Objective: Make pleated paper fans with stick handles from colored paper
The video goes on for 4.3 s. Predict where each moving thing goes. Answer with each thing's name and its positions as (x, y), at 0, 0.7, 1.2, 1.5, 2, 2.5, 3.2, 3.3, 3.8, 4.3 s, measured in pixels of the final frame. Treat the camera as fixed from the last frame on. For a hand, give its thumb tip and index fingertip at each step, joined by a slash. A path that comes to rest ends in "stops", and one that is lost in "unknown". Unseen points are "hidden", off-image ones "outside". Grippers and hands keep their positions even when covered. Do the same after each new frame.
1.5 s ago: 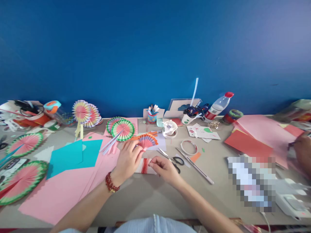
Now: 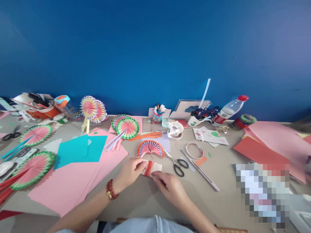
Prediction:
pink pleated paper with orange and purple trim: (150, 148) (150, 148) (150, 148) (150, 148) (150, 148) (150, 148) (150, 148) (150, 148) (150, 148) (154, 156)
black-handled scissors: (175, 163) (176, 163) (180, 161) (175, 179) (161, 183) (156, 179) (152, 177) (153, 176) (169, 169) (180, 175)
left hand: (147, 161)/(146, 169) (148, 166)/(146, 172) (148, 168)/(146, 174) (146, 168)/(145, 175) (147, 170)/(145, 177) (146, 170)/(144, 178) (146, 171)/(144, 180) (146, 171)/(144, 179) (145, 181)/(145, 185) (144, 156)/(147, 160)
right hand: (157, 178)/(152, 176) (179, 167)/(179, 164) (186, 165)/(187, 166) (178, 179)/(178, 182) (160, 182)/(164, 194) (156, 178)/(159, 189) (151, 177)/(156, 186) (151, 177)/(158, 186) (164, 171)/(174, 174) (188, 182)/(186, 179)

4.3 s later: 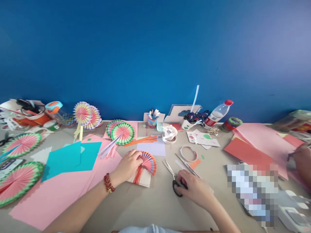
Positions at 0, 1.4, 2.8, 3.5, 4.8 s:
pink pleated paper with orange and purple trim: (148, 161) (149, 146) (151, 175) (149, 174) (152, 179)
black-handled scissors: (174, 179) (179, 193) (179, 193) (176, 179) (170, 176)
left hand: (139, 161)/(142, 165) (145, 157)/(144, 158) (147, 169)/(150, 172) (147, 166)/(147, 170) (152, 160)/(151, 164)
right hand: (182, 186)/(180, 183) (153, 169)/(152, 158) (152, 168)/(156, 175) (179, 184)/(183, 184) (173, 184)/(174, 177)

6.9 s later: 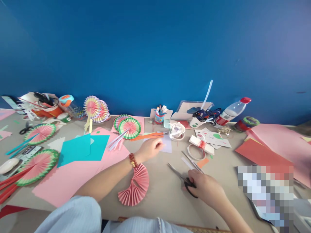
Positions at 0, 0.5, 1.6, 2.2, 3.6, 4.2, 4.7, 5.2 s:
pink pleated paper with orange and purple trim: (136, 186) (137, 185) (152, 142) (152, 142) hidden hidden hidden hidden
black-handled scissors: (186, 181) (183, 176) (191, 177) stops
round pink fan with yellow handles: (92, 107) (92, 107) (92, 107) (94, 107) (155, 140) (159, 143) (157, 144) (154, 145)
purple-edged pink fan with yellow handles: (102, 111) (102, 111) (102, 111) (101, 115) (92, 134) stops
left hand: (165, 145)/(162, 149) (143, 162)/(140, 162) (135, 131)/(136, 130) (93, 119)/(90, 114) (152, 160)/(155, 159) (154, 166)/(158, 159) (153, 166)/(154, 165) (156, 168)/(156, 160)
right hand: (190, 185)/(194, 184) (184, 181)/(186, 181) (159, 167)/(158, 170) (158, 165)/(158, 169) (162, 150)/(162, 148) (165, 152)/(166, 150) (164, 154)/(165, 150) (163, 155)/(160, 147)

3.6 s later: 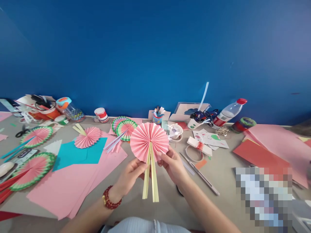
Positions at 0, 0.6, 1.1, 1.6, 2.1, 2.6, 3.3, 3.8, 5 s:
round pink fan with yellow handles: (150, 142) (154, 145) (153, 147) (149, 147) (149, 147) (150, 147) (144, 145) (144, 145) (138, 143)
left hand: (148, 162)/(152, 161) (151, 169)/(154, 161) (149, 169)/(151, 167) (152, 171)/(152, 163) (144, 162)/(147, 161) (147, 162)/(148, 157) (145, 162)/(147, 158) (147, 162)/(147, 159) (142, 161)/(142, 152)
right hand: (158, 152)/(159, 150) (161, 155)/(162, 152) (161, 156)/(161, 152) (159, 157)/(156, 149) (158, 157)/(155, 151) (150, 168)/(154, 152) (151, 169)/(154, 152) (152, 168)/(153, 156) (158, 162)/(160, 148)

